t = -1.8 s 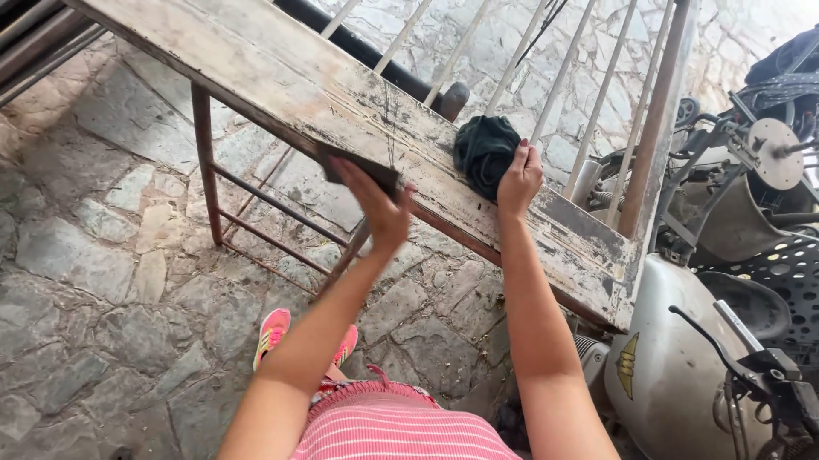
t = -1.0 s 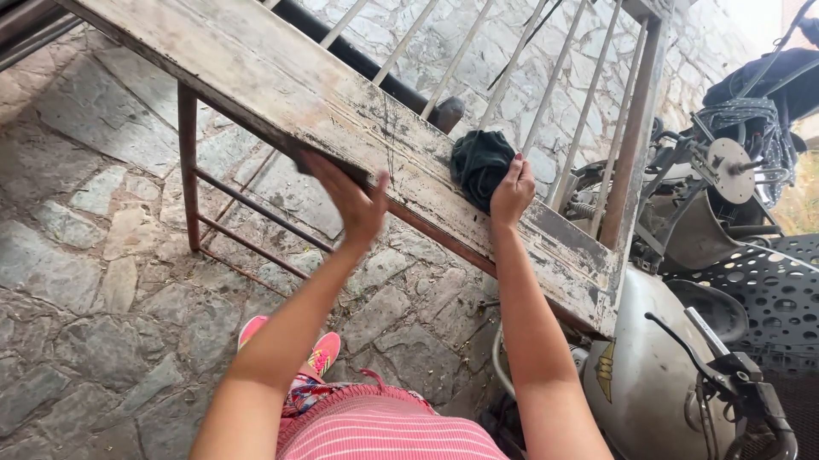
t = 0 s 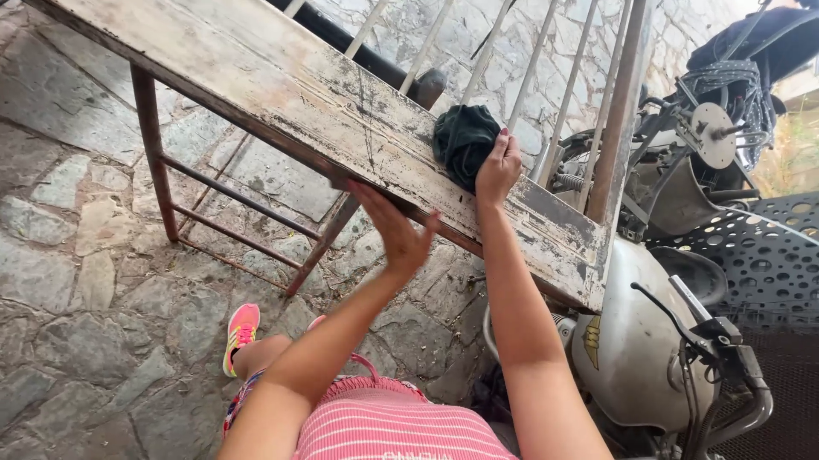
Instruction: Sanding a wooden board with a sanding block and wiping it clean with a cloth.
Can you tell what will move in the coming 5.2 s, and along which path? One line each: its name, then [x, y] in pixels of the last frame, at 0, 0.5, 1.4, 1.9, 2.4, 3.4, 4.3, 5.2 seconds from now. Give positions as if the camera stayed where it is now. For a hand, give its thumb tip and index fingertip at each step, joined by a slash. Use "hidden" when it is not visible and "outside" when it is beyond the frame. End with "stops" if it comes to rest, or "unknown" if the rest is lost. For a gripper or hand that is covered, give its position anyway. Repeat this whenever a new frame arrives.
dark sandpaper sheet: [374, 193] [411, 222] [391, 204] [398, 214] [375, 183] hidden [415, 214] hidden
left hand: [443, 217]/[362, 181] [445, 256]/[404, 210] [373, 234]/[378, 195] [365, 200]/[396, 173] [416, 106]/[416, 65] [414, 101]/[411, 74] [409, 104]/[403, 72] [414, 94]/[410, 67]
right hand: [503, 132]/[488, 144] [488, 218]/[500, 202] [385, 231]/[417, 221] [390, 199]/[417, 231] [367, 172]/[399, 200] [384, 172]/[418, 214] [433, 210]/[459, 243] [471, 225]/[493, 261]

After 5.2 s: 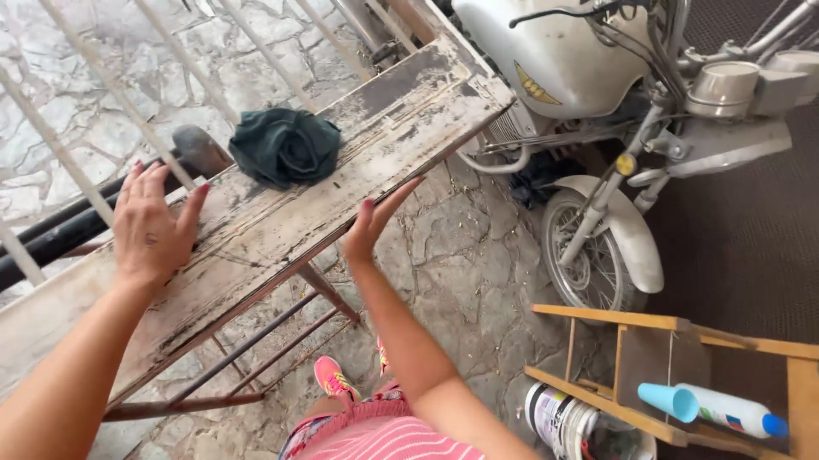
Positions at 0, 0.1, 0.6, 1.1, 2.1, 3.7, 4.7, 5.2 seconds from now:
dark sandpaper sheet: hidden hidden hidden hidden hidden [421, 286] outside outside
left hand: [203, 187]/[168, 166] [202, 186]/[163, 167] [196, 186]/[160, 172] [193, 190]/[148, 179] [189, 185]/[142, 175] [187, 239]/[140, 223] outside outside
right hand: [373, 200]/[419, 184] [428, 155]/[462, 149] [464, 131]/[493, 130] [485, 127]/[504, 126] [466, 130]/[490, 134] [459, 246]/[424, 232] unknown

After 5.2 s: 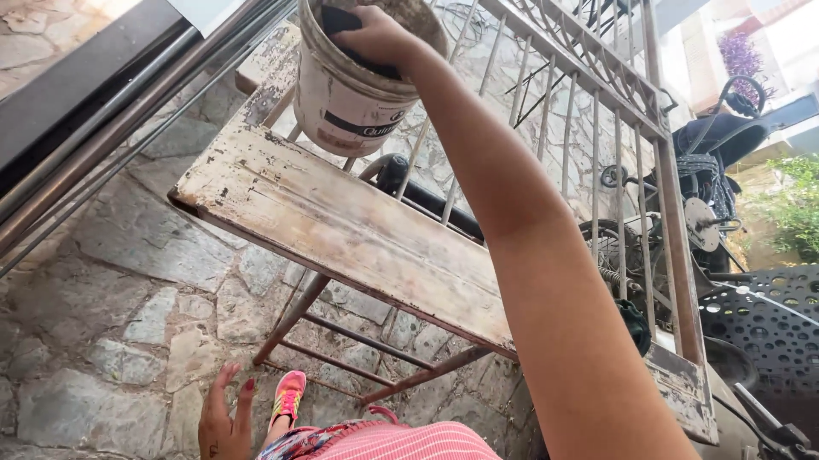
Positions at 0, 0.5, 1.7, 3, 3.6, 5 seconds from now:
dark sandpaper sheet: [348, 33] [494, 44] [641, 455] [642, 400] [691, 416] [724, 434]
dark green cloth: [633, 326] [633, 326] [633, 326] [619, 334] stops
left hand: [248, 384]/[235, 366] [285, 359]/[275, 337] [657, 356]/[667, 336] [639, 324]/[627, 312] stops
right hand: [336, 39]/[339, 19] [552, 5]/[534, 5] outside [639, 392]/[651, 412] [673, 404]/[698, 432] [722, 431]/[705, 440]

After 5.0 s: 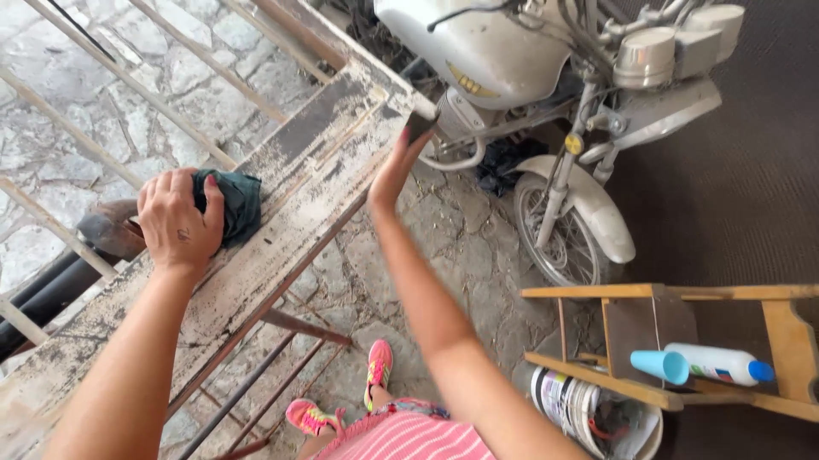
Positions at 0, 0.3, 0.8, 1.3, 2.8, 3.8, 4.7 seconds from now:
dark sandpaper sheet: [420, 125] [425, 119] [394, 150] [409, 126] [400, 133] [350, 194] [304, 253]
dark green cloth: [230, 204] [232, 208] [233, 208] [232, 205] [230, 207] [229, 210] [211, 243]
left hand: [209, 182]/[199, 181] [209, 179]/[198, 180] [214, 179]/[200, 178] [213, 179]/[200, 180] [209, 179]/[199, 185] [208, 180]/[198, 185] [204, 219]/[171, 220]
right hand: [400, 143]/[428, 138] [408, 132]/[434, 131] [374, 156]/[413, 146] [387, 141]/[426, 132] [386, 147]/[422, 140] [328, 215]/[369, 200] [275, 278]/[323, 255]

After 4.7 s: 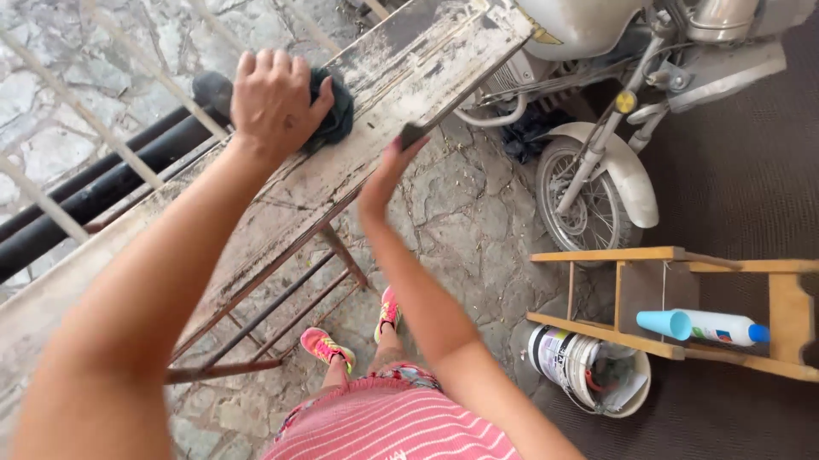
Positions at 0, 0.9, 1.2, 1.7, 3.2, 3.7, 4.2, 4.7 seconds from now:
dark sandpaper sheet: [412, 134] [321, 219] [324, 223] [287, 252] [397, 153] [450, 106] [500, 57] [523, 39]
dark green cloth: [328, 111] [245, 202] [246, 209] [243, 206] [232, 203] [229, 203] stops
left hand: [330, 82]/[293, 82] [223, 197]/[202, 198] [225, 197]/[202, 198] [225, 196]/[200, 197] [207, 193]/[188, 192] [202, 198]/[185, 193] [196, 200]/[177, 194] [195, 197]/[178, 194]
right hand: [388, 151]/[423, 143] [289, 244]/[340, 215] [290, 242]/[339, 216] [272, 255]/[329, 228] [387, 152]/[425, 142] [443, 108]/[473, 103] [488, 64]/[512, 63] [511, 41]/[530, 47]

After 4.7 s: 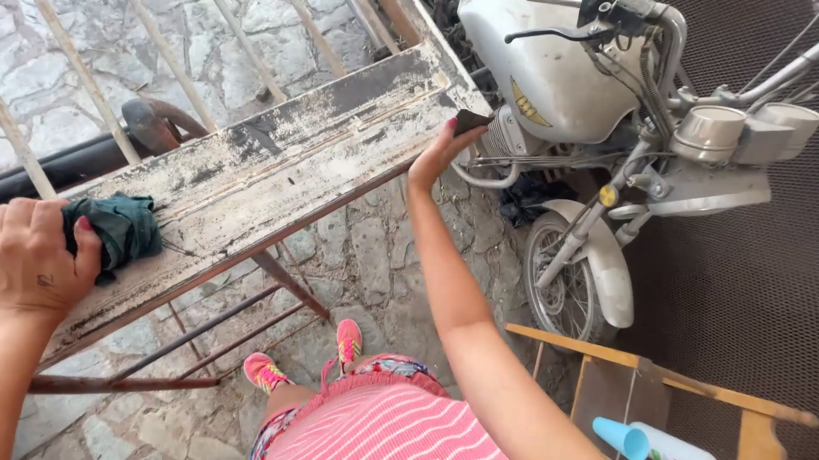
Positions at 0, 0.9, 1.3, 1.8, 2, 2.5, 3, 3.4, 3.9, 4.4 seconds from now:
dark sandpaper sheet: [470, 121] [477, 106] [446, 137] [415, 147] [399, 155] [349, 187] [270, 229] [226, 247] [247, 267] [236, 353]
dark green cloth: [115, 233] [120, 223] [125, 225] [122, 218] [126, 223] [145, 217] [147, 208] [149, 209] [118, 225] [92, 240]
left hand: [78, 217]/[62, 210] [81, 215]/[62, 208] [83, 213]/[60, 206] [87, 215]/[60, 208] [91, 213]/[59, 220] [105, 216]/[72, 217] [105, 216]/[79, 213] [106, 218]/[79, 213] [82, 256]/[14, 227] [170, 408]/[181, 368]
right hand: [450, 122]/[482, 129] [473, 100]/[478, 105] [485, 100]/[472, 98] [451, 117]/[425, 109] [435, 127]/[409, 118] [369, 142]/[364, 151] [277, 191]/[284, 204] [227, 209]/[239, 216] [238, 237]/[258, 236] [270, 330]/[253, 328]

